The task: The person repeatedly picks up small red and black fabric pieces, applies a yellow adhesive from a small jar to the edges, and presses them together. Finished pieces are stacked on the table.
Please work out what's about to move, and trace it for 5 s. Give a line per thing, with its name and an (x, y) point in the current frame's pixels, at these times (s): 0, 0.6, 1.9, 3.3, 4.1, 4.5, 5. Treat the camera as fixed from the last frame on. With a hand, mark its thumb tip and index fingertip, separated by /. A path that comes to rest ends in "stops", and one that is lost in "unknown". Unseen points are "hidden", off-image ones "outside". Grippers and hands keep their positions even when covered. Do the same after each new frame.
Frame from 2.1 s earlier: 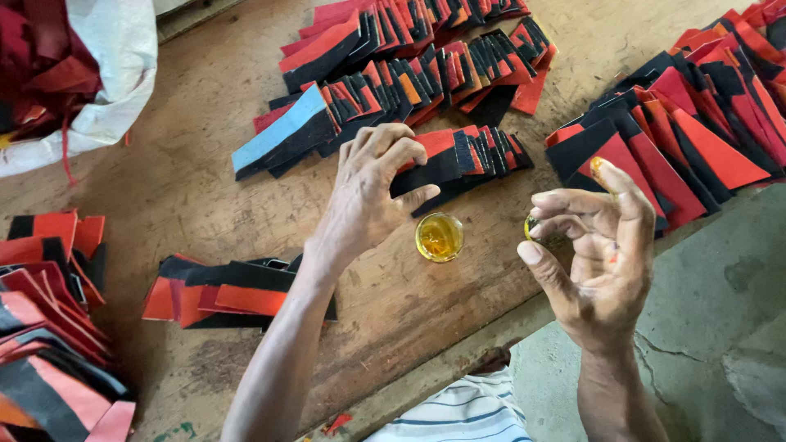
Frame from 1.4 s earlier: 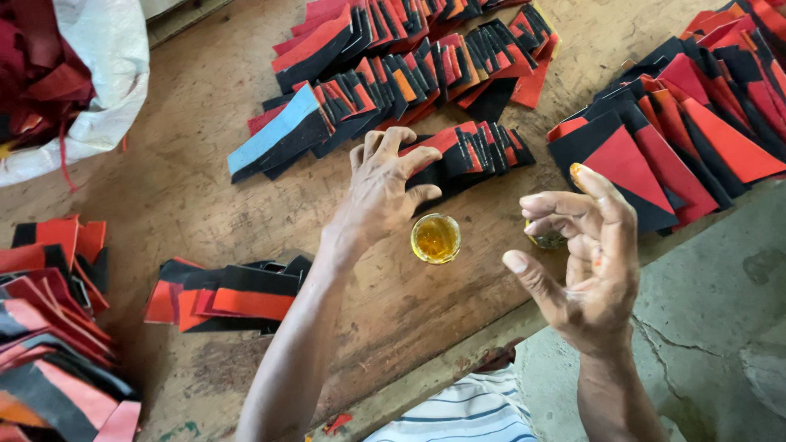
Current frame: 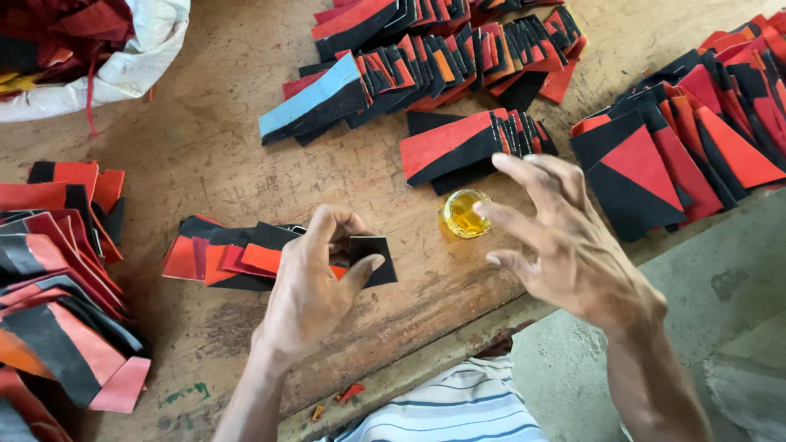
small black fabric piece: (372, 260) (403, 264) (406, 269) (476, 135) (469, 139) stops
long orange-red and black fabric strip: (268, 252) (268, 252) (268, 252) (268, 252) (329, 280) (345, 297) (396, 282)
left hand: (378, 259)/(361, 232) (400, 259)/(401, 233) (402, 270)/(407, 231) (453, 169)/(476, 148) (322, 268)/(342, 249) (333, 290)/(355, 273) (411, 281)/(399, 261)
right hand: (488, 262)/(483, 213) (443, 338)/(452, 243) (431, 323)/(437, 236) (504, 288)/(506, 237) (463, 334)/(454, 267) (468, 354)/(449, 280) (472, 324)/(469, 246)

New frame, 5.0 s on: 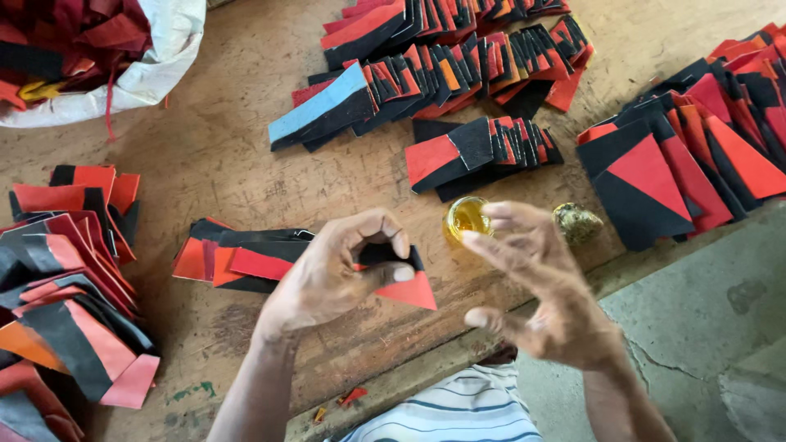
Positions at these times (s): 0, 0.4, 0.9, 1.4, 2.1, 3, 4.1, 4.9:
glue-crusted yellow lid: (576, 223) (576, 223) (576, 223) (469, 305) (423, 305) (398, 252) (395, 277) (386, 267)
long orange-red and black fabric strip: (398, 279) (411, 279) (402, 277) (382, 364) (353, 371) (399, 339) (381, 362) (378, 355)
left hand: (412, 277)/(401, 257) (422, 272)/(400, 250) (410, 268)/(390, 241) (418, 313)/(414, 286) (399, 336)/(440, 274) (392, 279)/(388, 225) (401, 309)/(388, 247) (378, 279)/(396, 254)
right hand: (469, 319)/(468, 243) (441, 333)/(435, 251) (532, 285)/(600, 200) (472, 320)/(485, 272) (435, 341)/(430, 294) (416, 270)/(417, 231) (421, 278)/(418, 272) (401, 294)/(391, 276)

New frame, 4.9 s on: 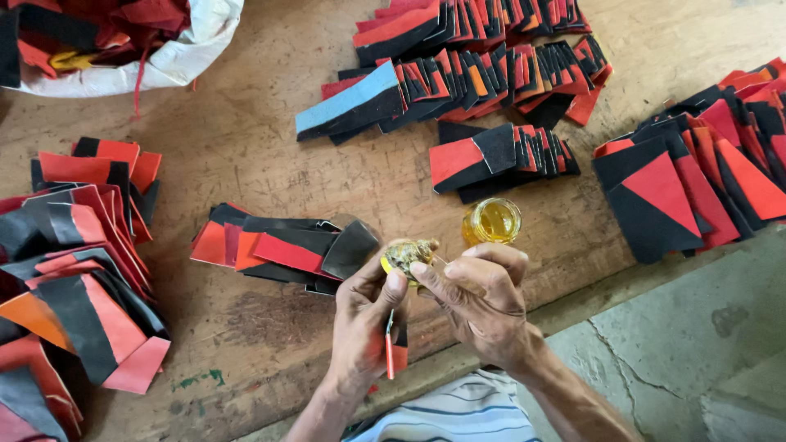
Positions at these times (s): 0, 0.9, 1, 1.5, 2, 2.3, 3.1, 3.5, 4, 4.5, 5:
glue-crusted yellow lid: (407, 260) (502, 316) (513, 312) (563, 220) stops
long orange-red and black fabric strip: (394, 347) (444, 383) (450, 376) (435, 302) (447, 288) (434, 283) (431, 285) (432, 284) (437, 302) (431, 277) (424, 274)
left hand: (401, 272)/(417, 248) (498, 352)/(499, 279) (507, 342)/(504, 272) (458, 254)/(418, 270) (450, 290)/(437, 271) (428, 287)/(430, 274) (434, 286)/(438, 261) (439, 281)/(435, 243) (448, 298)/(444, 255) (440, 272)/(433, 230) (432, 280)/(423, 234)
right hand: (421, 288)/(417, 269) (472, 353)/(548, 269) (487, 345)/(569, 257) (534, 252)/(629, 167) (474, 253)/(545, 159) (463, 247)/(539, 173) (486, 273)/(487, 242) (516, 298)/(521, 248) (478, 359)/(468, 280) (483, 314)/(491, 254) (483, 278)/(482, 237)

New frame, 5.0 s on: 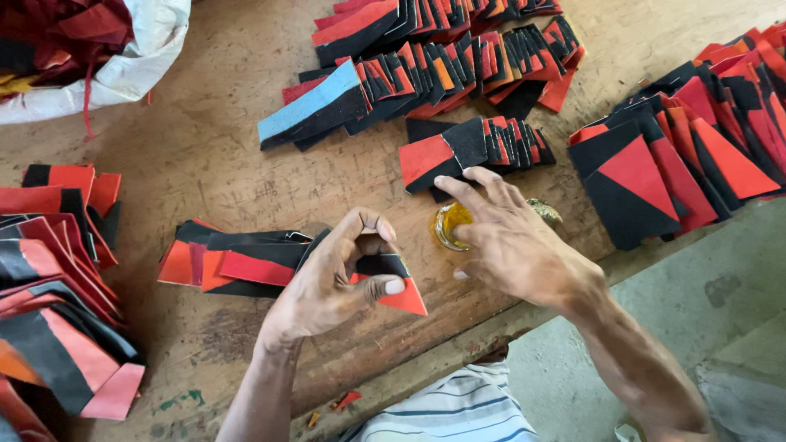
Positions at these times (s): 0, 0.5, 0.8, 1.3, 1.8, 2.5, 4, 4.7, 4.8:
small glass jar of yellow glue: (450, 227) (450, 227) (450, 227) (450, 227) (450, 227) (450, 227) (502, 222) stops
long orange-red and black fabric strip: (393, 282) (395, 282) (404, 292) (401, 282) (400, 273) (391, 268) (466, 142) (442, 155) (442, 155)
small dark gray fabric piece: (314, 247) (314, 247) (314, 247) (314, 247) (314, 247) (314, 247) (314, 247) (314, 247) (334, 245)
left hand: (402, 288)/(390, 242) (408, 284)/(395, 240) (415, 296)/(407, 244) (413, 282)/(403, 231) (412, 272)/(399, 219) (403, 265)/(381, 212) (484, 173)/(467, 136) (336, 251)/(341, 216) (333, 258)/(325, 229)
right hand: (459, 279)/(455, 238) (487, 303)/(478, 258) (470, 383)/(463, 291) (449, 372)/(437, 303) (450, 382)/(439, 318) (444, 362)/(451, 308) (475, 248)/(559, 172) (506, 283)/(514, 228) (501, 280)/(504, 232)

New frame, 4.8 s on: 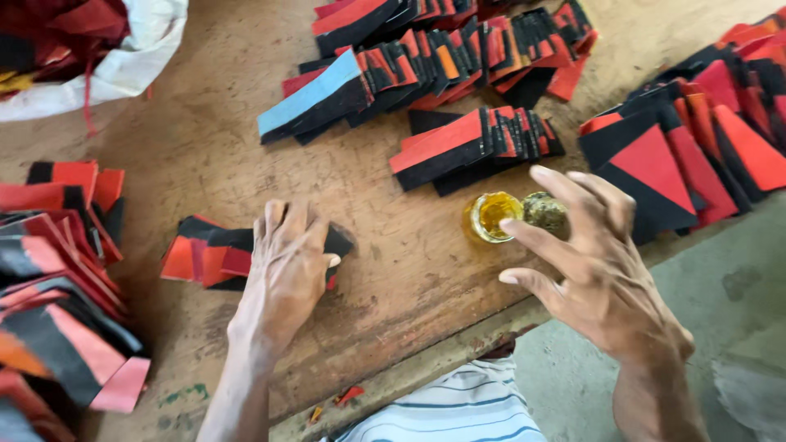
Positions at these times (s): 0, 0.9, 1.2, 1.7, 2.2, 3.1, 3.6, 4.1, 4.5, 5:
small dark gray fabric piece: (335, 243) (403, 254) (427, 258) (439, 272) (433, 256) (431, 253) (422, 228) (451, 166) (472, 133) (465, 137)
left hand: (335, 256)/(327, 227) (407, 263)/(409, 231) (422, 268)/(426, 226) (429, 283)/(440, 235) (425, 285)/(427, 222) (427, 280)/(428, 218) (421, 263)/(417, 199) (432, 184)/(448, 167) (453, 154)/(477, 138) (394, 189)/(434, 156)
right hand: (508, 283)/(511, 232) (524, 297)/(523, 254) (581, 325)/(705, 282) (461, 342)/(472, 251) (449, 334)/(453, 285) (445, 291)/(461, 242) (431, 334)/(427, 278) (510, 304)/(524, 256) (527, 284)/(544, 226) (498, 271)/(511, 233)

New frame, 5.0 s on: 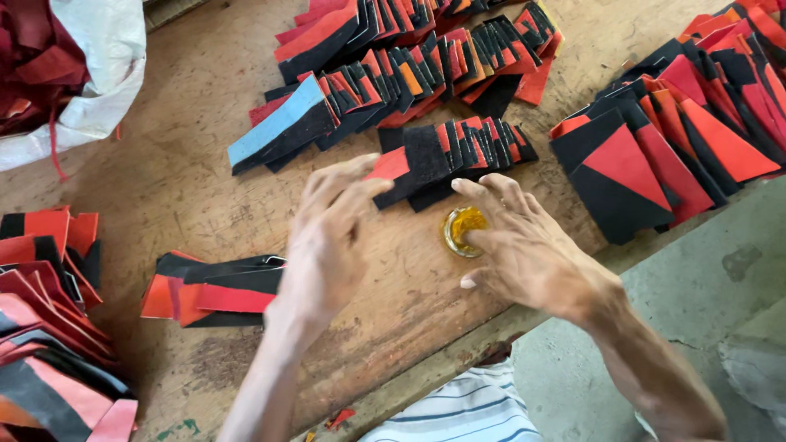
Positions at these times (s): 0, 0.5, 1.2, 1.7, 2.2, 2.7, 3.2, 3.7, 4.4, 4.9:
crimson and black fabric strip: (241, 293) (299, 295) (308, 299) (363, 316) (368, 308) (368, 289) (382, 308) (377, 306) (361, 275) (381, 179)
left hand: (351, 219)/(383, 184) (300, 296)/(296, 251) (280, 311)/(293, 299) (367, 319)/(365, 296) (368, 309)/(366, 290) (366, 290)/(360, 273) (380, 309)/(377, 289) (371, 307)/(369, 286) (360, 275)/(351, 254) (404, 203)/(412, 187)
right hand: (464, 285)/(473, 246) (490, 290)/(481, 242) (525, 338)/(562, 283) (413, 384)/(402, 288) (412, 362)/(401, 311) (395, 374)/(384, 331) (389, 330)/(394, 250) (396, 320)/(391, 263) (419, 374)/(390, 347) (455, 339)/(436, 308)

